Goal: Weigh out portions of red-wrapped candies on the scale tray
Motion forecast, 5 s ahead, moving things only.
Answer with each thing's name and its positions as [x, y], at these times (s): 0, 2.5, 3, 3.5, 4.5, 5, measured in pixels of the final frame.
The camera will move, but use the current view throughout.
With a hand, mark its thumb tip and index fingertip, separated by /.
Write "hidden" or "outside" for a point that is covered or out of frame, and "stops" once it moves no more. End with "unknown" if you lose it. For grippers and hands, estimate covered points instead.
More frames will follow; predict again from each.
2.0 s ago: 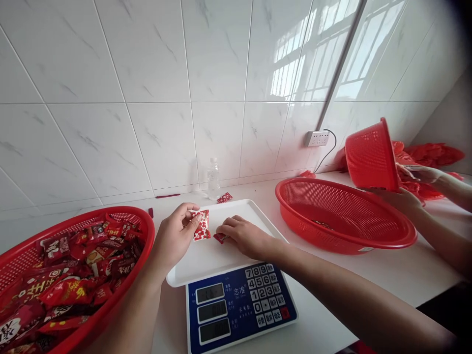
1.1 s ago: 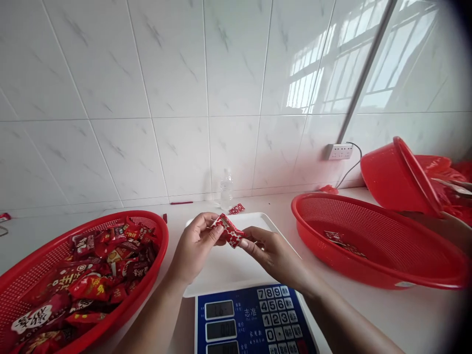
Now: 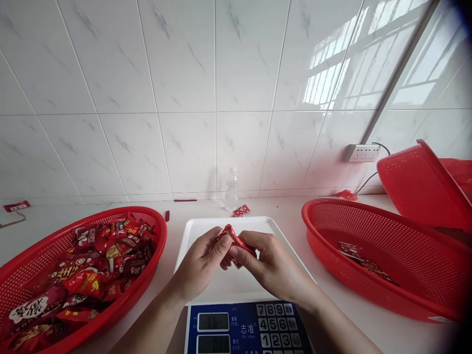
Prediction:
orange-red candy with yellow lettering: hidden hidden hidden [139, 260] [222, 277] [222, 277]
long maroon candy: hidden hidden hidden [156, 238] [235, 264] [235, 264]
left hand: [232, 235]/[236, 253] [134, 289]/[142, 275] [124, 263]/[130, 259] [156, 241]/[158, 236] [124, 269]/[119, 269] [123, 298]/[124, 287]

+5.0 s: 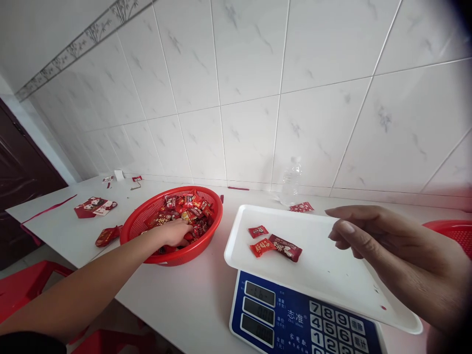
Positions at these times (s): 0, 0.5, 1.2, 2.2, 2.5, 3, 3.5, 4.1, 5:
large plain red candy packet: hidden [197, 207] [279, 234] [293, 238] stops
maroon candy with white lettering: hidden hidden hidden hidden hidden [187, 224] [187, 225] [260, 241] [260, 241]
left hand: [192, 246]/[192, 240] [205, 211]/[193, 213] [292, 236]/[278, 210] unknown
right hand: [335, 225]/[329, 220] [335, 225]/[327, 222] [335, 224]/[324, 220] [324, 225]/[315, 224] [325, 227]/[317, 225] [323, 227]/[314, 222] [326, 227]/[318, 220] [335, 223]/[322, 222] [323, 229]/[314, 223]

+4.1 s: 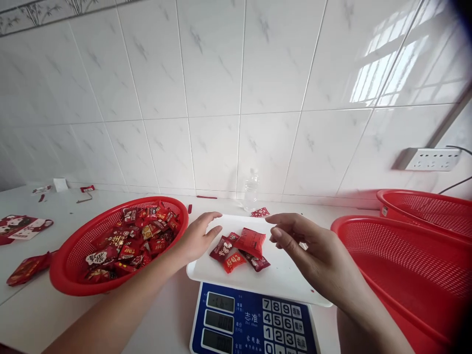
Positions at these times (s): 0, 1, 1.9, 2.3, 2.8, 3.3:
large plain red candy packet: [250, 242] [250, 242] [250, 242] [250, 242] [253, 240] [263, 250]
tiny orange-red candy: hidden hidden [156, 230] [217, 236] hidden hidden
right hand: [272, 227]/[266, 226] [265, 233]/[261, 227] [277, 223]/[273, 220] [271, 225]/[267, 224] stops

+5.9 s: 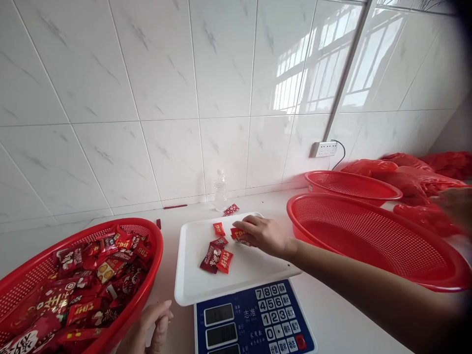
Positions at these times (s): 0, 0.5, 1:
long maroon candy: [249, 260] [249, 260] [229, 252]
right hand: [240, 235]/[234, 227] [317, 208]/[313, 201] [223, 280]/[214, 235]

